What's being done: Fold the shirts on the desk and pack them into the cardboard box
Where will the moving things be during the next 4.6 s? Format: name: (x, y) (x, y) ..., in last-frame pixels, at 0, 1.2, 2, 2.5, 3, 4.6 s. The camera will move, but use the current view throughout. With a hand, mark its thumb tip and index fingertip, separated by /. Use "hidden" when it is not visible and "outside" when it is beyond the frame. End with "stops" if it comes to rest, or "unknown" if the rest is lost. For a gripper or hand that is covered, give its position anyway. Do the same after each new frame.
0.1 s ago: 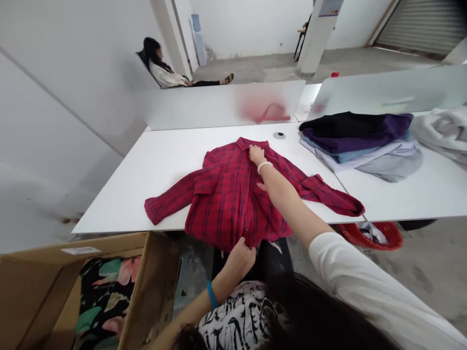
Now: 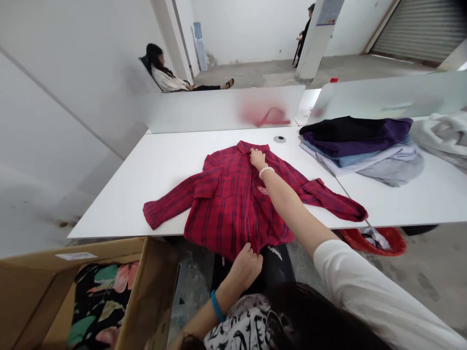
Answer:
red plaid shirt: (239, 199) (239, 201) (231, 200) (235, 197) (239, 187) hidden
left hand: (257, 260)/(255, 262) (237, 230)/(239, 219) unknown
right hand: (252, 154)/(250, 151) (243, 154)/(246, 147) (231, 143)/(234, 137) (243, 143)/(239, 138) (318, 166)/(315, 161) unknown

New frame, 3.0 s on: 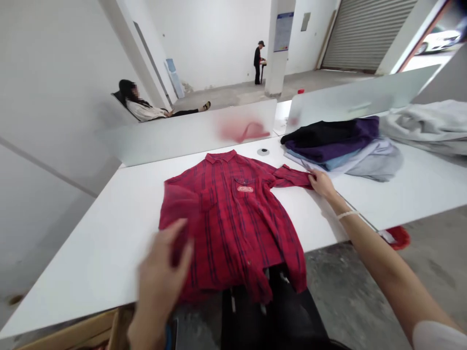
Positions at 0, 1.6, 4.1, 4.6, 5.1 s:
red plaid shirt: (230, 216) hidden (247, 266) (232, 215) (232, 213)

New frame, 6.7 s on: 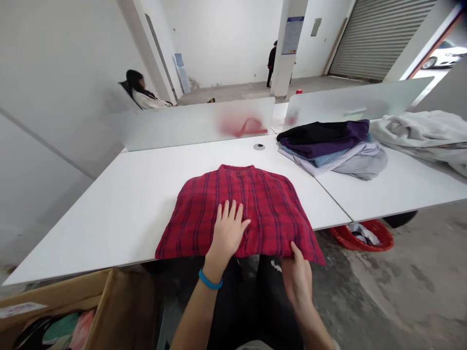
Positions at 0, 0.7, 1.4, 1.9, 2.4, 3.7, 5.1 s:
red plaid shirt: (237, 209) (204, 201) (207, 215) (207, 250) (166, 327) outside outside
left hand: (250, 220)/(245, 206) (170, 232)/(173, 222) (182, 239)/(173, 233) (175, 275)/(186, 271) outside/(114, 321) outside unknown
right hand: (294, 240)/(290, 233) (185, 243)/(173, 223) (232, 212)/(231, 201) (228, 253)/(234, 218) (191, 290)/(179, 244) outside (357, 166)/(368, 165)

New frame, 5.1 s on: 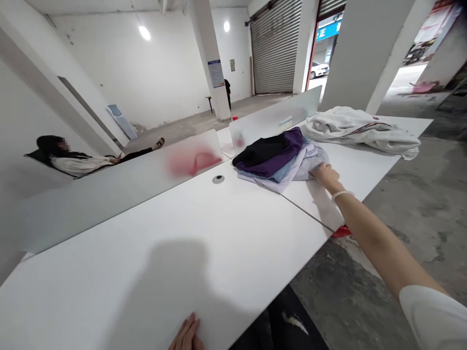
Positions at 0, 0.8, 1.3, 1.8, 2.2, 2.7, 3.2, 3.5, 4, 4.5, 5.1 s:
light grey button-up shirt: (314, 160) (367, 120) (123, 165) (163, 296) (172, 277) (180, 268) (185, 268) (184, 270) (187, 264) (187, 250) (204, 296)
right hand: (309, 170)/(316, 166) (336, 15)/(337, 22) outside (197, 213)/(201, 215) (162, 284)/(163, 253) (175, 266)/(174, 248) (183, 265)/(184, 247) (181, 263)/(181, 247) (175, 272)/(179, 245) (178, 253)/(182, 234) (198, 289)/(190, 273)

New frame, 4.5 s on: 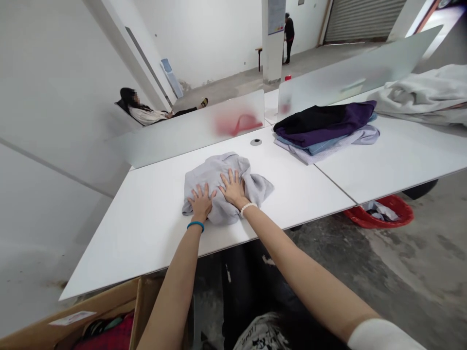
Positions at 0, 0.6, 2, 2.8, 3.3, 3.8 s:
light grey button-up shirt: (225, 187) (234, 215) (246, 216) (246, 211) (208, 161) (199, 165)
left hand: (213, 193)/(206, 184) (194, 207)/(187, 203) (236, 158)/(238, 159) (240, 157)/(236, 162) (142, 81)/(108, 71) (125, 77)/(96, 51)
right hand: (220, 185)/(223, 175) (233, 206)/(228, 196) (276, 185)/(274, 176) (268, 171)/(272, 167) (200, 96)/(203, 64) (183, 76)/(180, 33)

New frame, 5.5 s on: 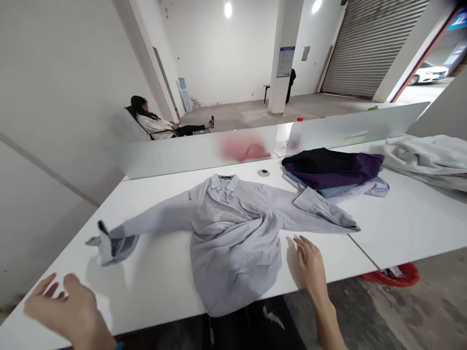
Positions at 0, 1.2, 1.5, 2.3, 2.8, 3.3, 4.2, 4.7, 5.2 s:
light grey button-up shirt: (236, 231) (242, 239) (247, 241) (240, 247) (246, 246) (244, 241) (229, 248) (232, 246) (233, 243)
right hand: (297, 248)/(291, 241) (305, 273)/(297, 264) (259, 305)/(244, 280) (313, 310)/(304, 289) (290, 304)/(290, 313) (309, 265)/(306, 261) (222, 183)/(225, 181) (220, 186)/(223, 184) (222, 189)/(221, 183)

